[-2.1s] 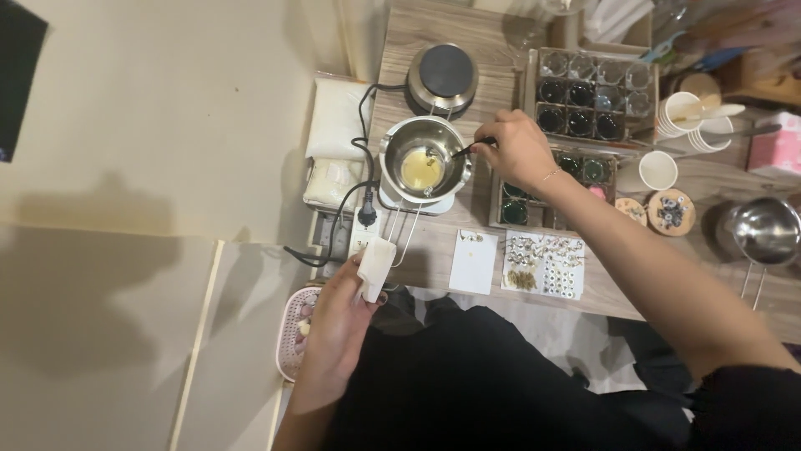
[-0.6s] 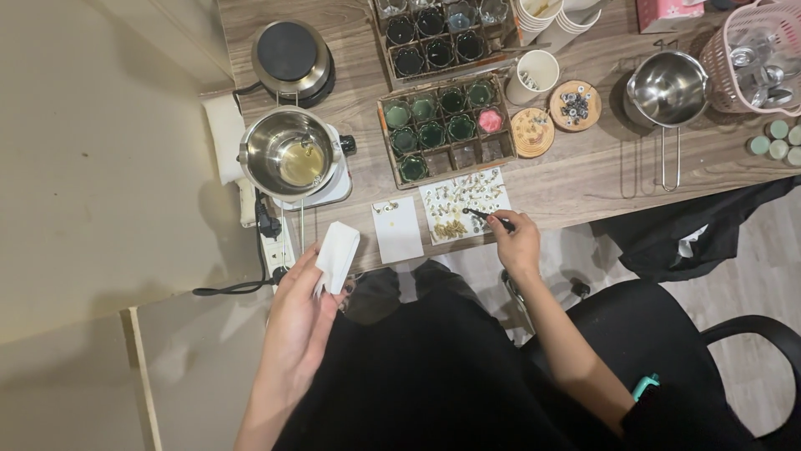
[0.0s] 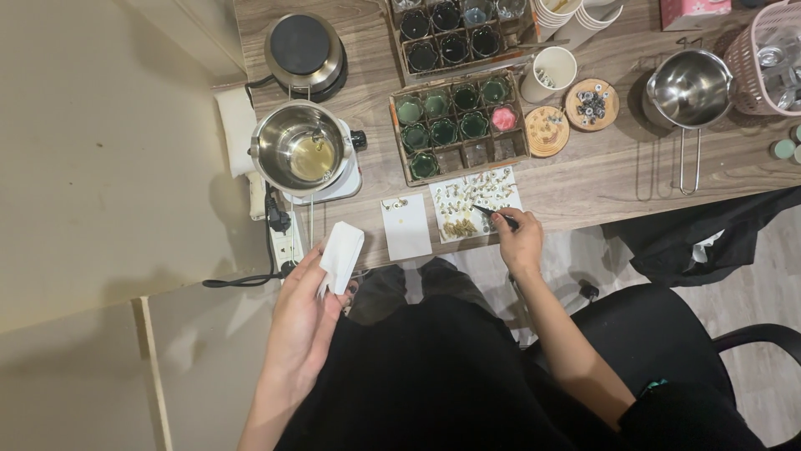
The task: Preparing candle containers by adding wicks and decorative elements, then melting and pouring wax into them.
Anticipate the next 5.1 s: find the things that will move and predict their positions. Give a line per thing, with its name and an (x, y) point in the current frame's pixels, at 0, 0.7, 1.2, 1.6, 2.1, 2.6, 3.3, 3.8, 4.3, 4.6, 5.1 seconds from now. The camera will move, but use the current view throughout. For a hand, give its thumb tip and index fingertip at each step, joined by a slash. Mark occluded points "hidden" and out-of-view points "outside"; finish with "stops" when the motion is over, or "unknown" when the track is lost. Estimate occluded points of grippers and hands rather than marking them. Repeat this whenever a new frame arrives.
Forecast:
black tweezers: (497, 215) (501, 210) (390, 133) (342, 120) (336, 109) (407, 111) (500, 221) (500, 211) (342, 120) (348, 119) (351, 117)
folded white tissue: (342, 256) (337, 253) (304, 257) (274, 257) (272, 251) (274, 257) (329, 260) (309, 266) (306, 262) (283, 269) (275, 268)
left hand: (325, 255)/(341, 239) (317, 255)/(335, 239) (283, 264)/(305, 234) (249, 262)/(275, 240) (249, 258)/(270, 239) (252, 264)/(272, 242) (310, 261)/(331, 242) (286, 269)/(310, 246) (280, 263)/(305, 245) (263, 277)/(281, 257) (252, 274)/(274, 250)
right hand: (494, 216)/(500, 214) (499, 212)/(506, 209) (397, 139)/(402, 119) (350, 115)/(342, 114) (349, 109)/(339, 100) (409, 117)/(409, 102) (499, 225)/(502, 219) (502, 216)/(507, 206) (356, 119)/(353, 112) stops

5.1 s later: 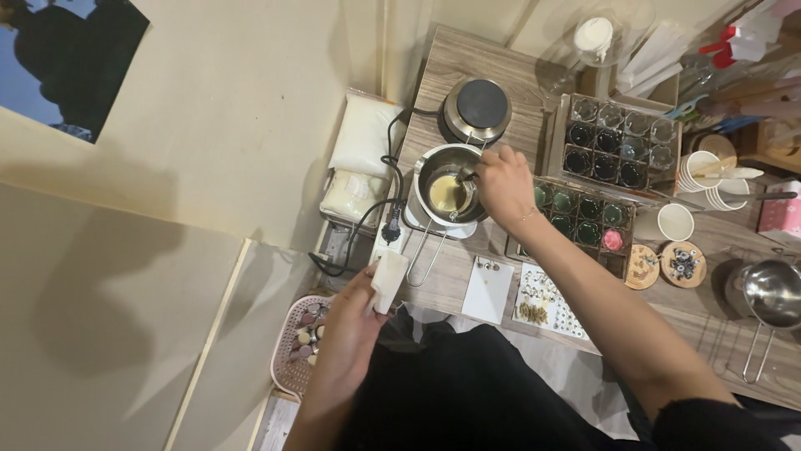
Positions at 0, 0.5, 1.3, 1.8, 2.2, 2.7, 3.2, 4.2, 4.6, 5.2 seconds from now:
black tweezers: (472, 175) (504, 189) (562, 317) (561, 315) (561, 313) (560, 313) (503, 289) (509, 281) (502, 288) (499, 288)
folded white tissue: (388, 279) (380, 280) (453, 288) (449, 290) (448, 290) (449, 291) (448, 292) (429, 292) stops
left hand: (369, 278)/(389, 263) (363, 278)/(381, 265) (444, 287)/(449, 274) (441, 287)/(446, 274) (440, 286)/(445, 275) (441, 288)/(445, 276) (436, 290)/(444, 277) (417, 291)/(428, 273) (428, 287)/(439, 275) (422, 286)/(435, 276)
right hand: (478, 180)/(477, 175) (509, 193)/(508, 189) (565, 315)/(563, 318) (565, 313)/(559, 314) (564, 311)/(559, 312) (565, 310)/(558, 310) (509, 289)/(505, 288) (516, 283)/(513, 285) (510, 288)/(508, 298) (506, 294)/(501, 297)

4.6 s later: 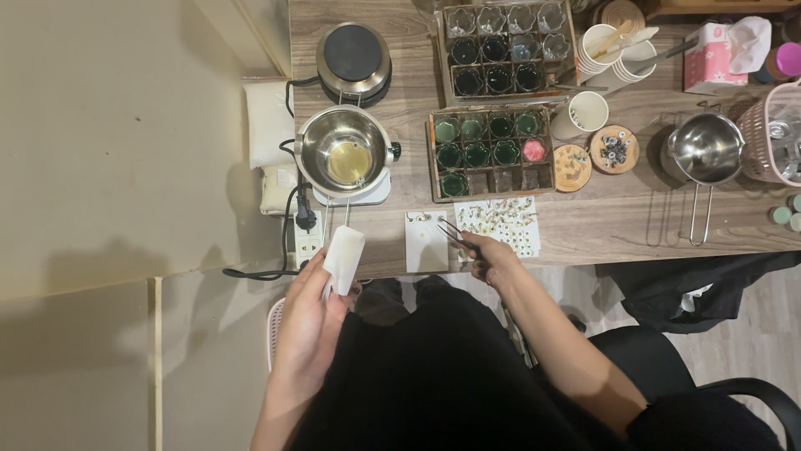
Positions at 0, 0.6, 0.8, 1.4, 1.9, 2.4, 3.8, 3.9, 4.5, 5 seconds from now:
black tweezers: (456, 234) (455, 235) (448, 235) (449, 237) (448, 245) (468, 245) (453, 219) stops
right hand: (464, 232)/(463, 243) (463, 239)/(459, 243) (460, 242)/(454, 245) (461, 236)/(449, 248) (460, 253)/(456, 247) (473, 252)/(474, 242) (462, 227)/(463, 216) stops

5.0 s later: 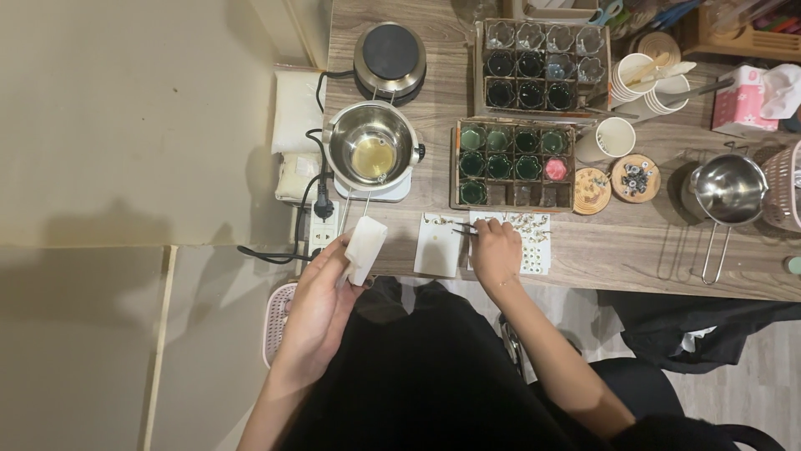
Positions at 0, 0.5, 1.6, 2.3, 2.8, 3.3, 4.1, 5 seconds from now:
black tweezers: (468, 229) (445, 143) (429, 126) (548, 206) (552, 256) (551, 250) (551, 253) (444, 155)
folded white tissue: (364, 248) (372, 247) (335, 230) (340, 246) (368, 253) (381, 254) (377, 255) (365, 256)
left hand: (345, 249)/(366, 228) (347, 243)/(373, 233) (313, 231)/(334, 216) (321, 246)/(339, 228) (353, 251)/(372, 237) (367, 253)/(379, 240) (360, 254)/(373, 240) (343, 257)/(362, 241)
right hand: (473, 237)/(478, 229) (443, 154)/(446, 137) (438, 128)/(435, 121) (544, 210)/(544, 202) (555, 261)/(557, 256) (553, 256)/(556, 248) (556, 258)/(561, 250) (452, 161)/(453, 140)

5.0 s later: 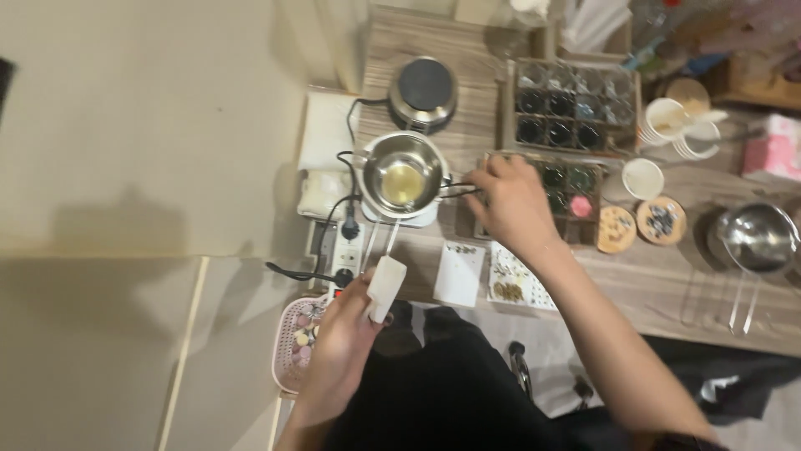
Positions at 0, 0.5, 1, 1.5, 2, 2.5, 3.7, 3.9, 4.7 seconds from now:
black tweezers: (464, 189) (440, 194) (439, 194) (436, 189) (437, 182) (433, 177) (451, 165) (452, 163) (499, 165)
folded white tissue: (386, 287) (360, 280) (364, 276) (364, 276) (366, 273) stops
left hand: (364, 287)/(382, 271) (340, 277)/(361, 266) (346, 278)/(366, 261) (344, 275)/(363, 262) (346, 270)/(366, 259) (346, 271)/(366, 258) (342, 273)/(361, 257) (346, 271)/(365, 256) (348, 268)/(369, 255)
right hand: (472, 195)/(473, 175) (451, 193)/(446, 185) (448, 196)/(440, 187) (449, 190)/(441, 182) (452, 181)/(450, 177) (446, 171)/(443, 169) (462, 169)/(457, 159) (464, 166)/(460, 156) (505, 168)/(504, 157)

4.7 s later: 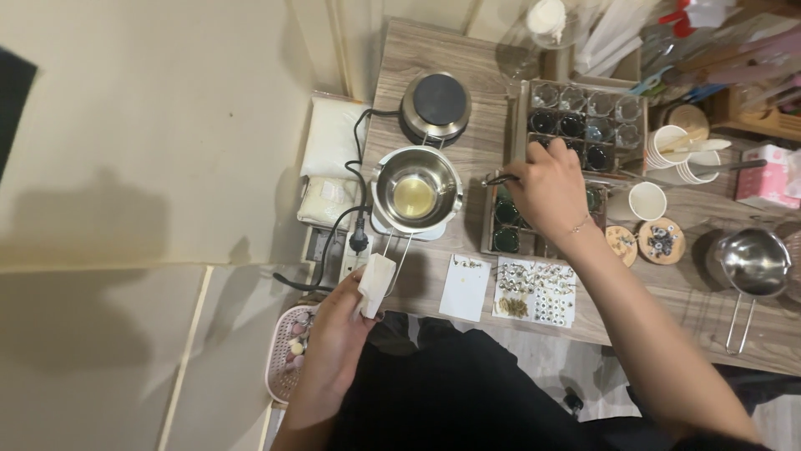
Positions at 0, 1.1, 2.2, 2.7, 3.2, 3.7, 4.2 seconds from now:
black tweezers: (503, 179) (558, 303) (550, 224) (464, 174) (457, 180) (468, 177) (520, 189)
folded white tissue: (376, 283) (421, 290) (404, 294) (351, 290) (366, 285) (368, 277) (362, 278)
left hand: (355, 280)/(376, 267) (411, 291)/(420, 276) (390, 292)/(403, 277) (331, 290)/(348, 277) (346, 285)/(366, 270) (348, 279)/(367, 265) (339, 278)/(360, 264)
right hand: (509, 181)/(508, 171) (559, 307)/(561, 300) (539, 231)/(549, 214) (475, 181)/(473, 168) (473, 181)/(463, 172) (483, 177)/(472, 169) (523, 199)/(526, 183)

